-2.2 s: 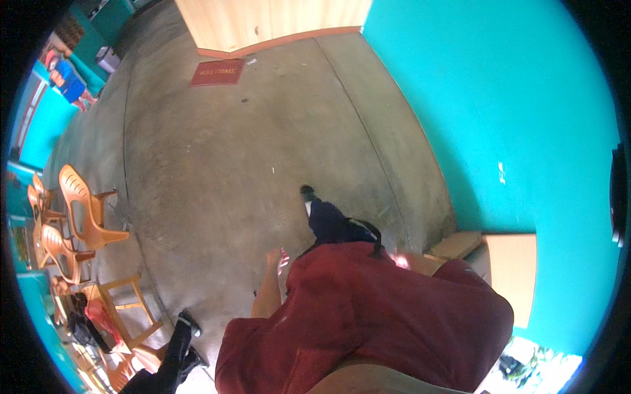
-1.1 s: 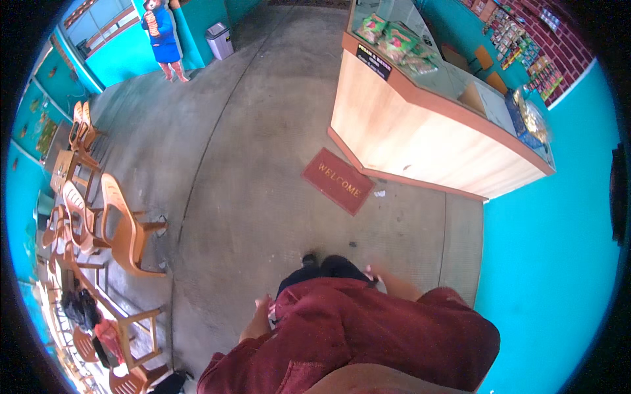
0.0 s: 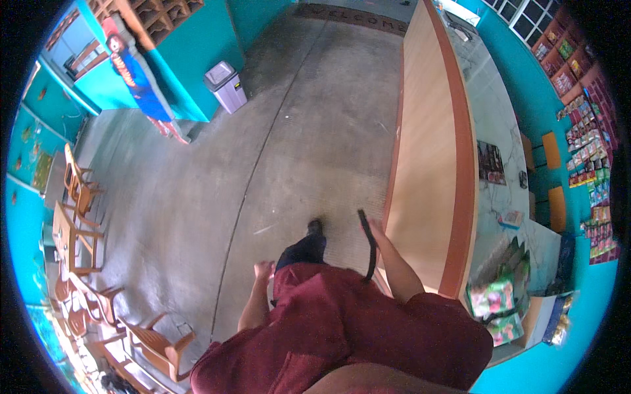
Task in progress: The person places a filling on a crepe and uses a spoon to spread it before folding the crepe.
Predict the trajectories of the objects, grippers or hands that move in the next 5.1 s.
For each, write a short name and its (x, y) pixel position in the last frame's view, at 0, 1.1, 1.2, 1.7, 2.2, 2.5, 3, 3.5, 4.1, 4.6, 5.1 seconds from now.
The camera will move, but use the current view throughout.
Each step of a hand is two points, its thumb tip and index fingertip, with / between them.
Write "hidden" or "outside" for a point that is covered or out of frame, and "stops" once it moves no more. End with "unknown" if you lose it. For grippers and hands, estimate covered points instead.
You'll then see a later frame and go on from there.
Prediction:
left hand: (273, 260)/(274, 261) (255, 90)/(255, 93) (270, 66)/(271, 70) (309, 28)/(306, 31) (299, 13)/(296, 15) (318, 8)/(316, 10) outside outside outside outside outside
right hand: (363, 218)/(363, 228) (313, 53)/(312, 58) (325, 62)/(326, 65) (362, 61)/(361, 64) (347, 16)/(346, 17) (357, 6)/(356, 7) (354, 3)/(354, 3) outside outside outside outside

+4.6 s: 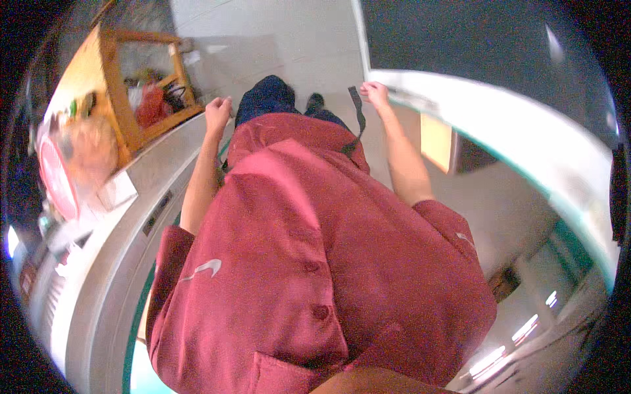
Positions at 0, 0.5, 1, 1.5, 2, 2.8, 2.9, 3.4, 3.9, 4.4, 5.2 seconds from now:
left hand: (231, 98)/(230, 106) (217, 59)/(220, 66) (168, 26)/(172, 31) outside/(143, 1) unknown
right hand: (363, 82)/(361, 83) (362, 13)/(366, 18) outside unknown

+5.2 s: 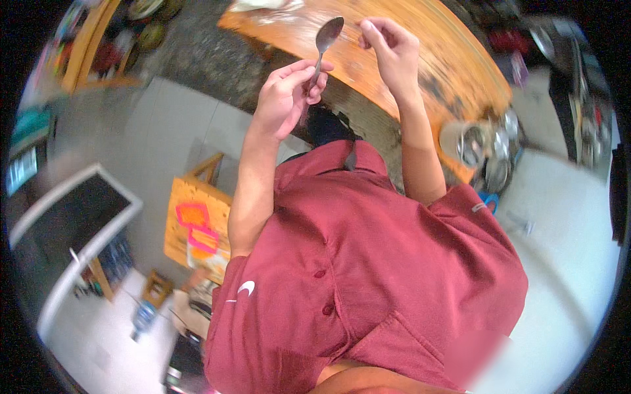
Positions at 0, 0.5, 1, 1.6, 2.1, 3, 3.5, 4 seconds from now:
metal spoon: (321, 54) (147, 93) (114, 150) (84, 171) (59, 173) hidden hidden hidden
left hand: (311, 71)/(329, 66) (146, 97)/(152, 92) (115, 153)/(117, 151) (84, 173)/(86, 172) (60, 174)/(60, 173) unknown
right hand: (360, 25)/(356, 25) (186, 52)/(186, 51) (87, 115)/(84, 116) (64, 155)/(63, 156) (41, 122)/(41, 124) unknown

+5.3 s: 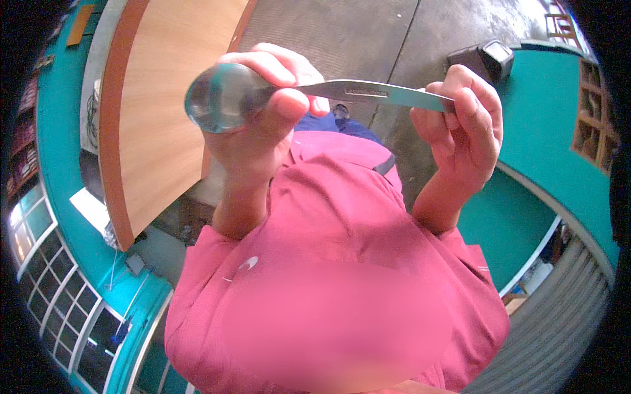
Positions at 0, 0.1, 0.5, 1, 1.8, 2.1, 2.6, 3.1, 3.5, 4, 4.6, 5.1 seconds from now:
metal spoon: (320, 91) outside hidden hidden hidden hidden hidden hidden hidden hidden hidden hidden
left hand: (298, 110)/(282, 78) outside unknown
right hand: (467, 84)/(455, 118) outside/(461, 26) unknown

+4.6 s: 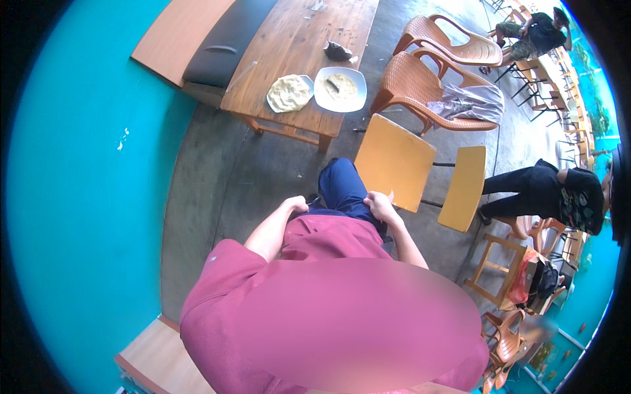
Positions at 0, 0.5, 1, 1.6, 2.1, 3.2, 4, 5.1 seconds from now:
metal spoon: (310, 203) (302, 163) (318, 91) (312, 86) (311, 86) (325, 100) (333, 108) (322, 97)
yellow wooden chair with black metal legs: (397, 164) (397, 139) (385, 119) hidden hidden hidden hidden hidden
left hand: (308, 212)/(300, 210) (302, 174)/(297, 179) (316, 94)/(316, 94) (312, 87)/(313, 85) (309, 87)/(313, 85) (325, 105)/(325, 99) (333, 112)/(334, 108) (325, 101)/(322, 98)
right hand: (365, 200)/(367, 200) (376, 147)/(377, 149) (354, 81)/(351, 80) (345, 85)/(338, 81) stops

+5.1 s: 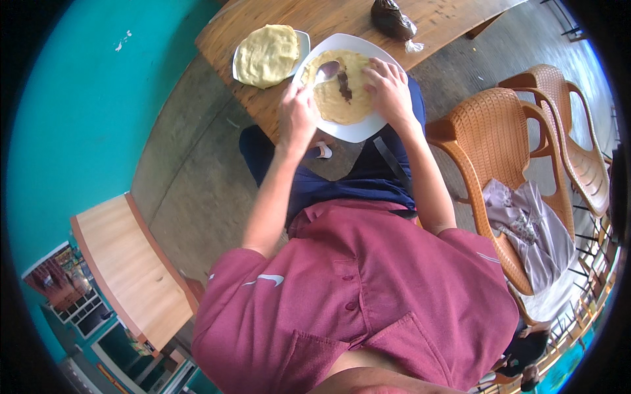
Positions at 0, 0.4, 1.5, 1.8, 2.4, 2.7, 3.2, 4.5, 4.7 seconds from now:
metal spoon: (312, 84) (318, 79) (313, 55) (315, 68) (318, 77) (317, 86) (318, 98) (322, 105) (325, 94)
left hand: (311, 94)/(313, 85) (311, 87)/(315, 81) (309, 57)/(312, 55) (307, 67)/(310, 68) (315, 73)/(315, 76) (316, 84)/(315, 86) (318, 96)/(318, 97) (315, 106)/(315, 113) (321, 94)/(320, 102)

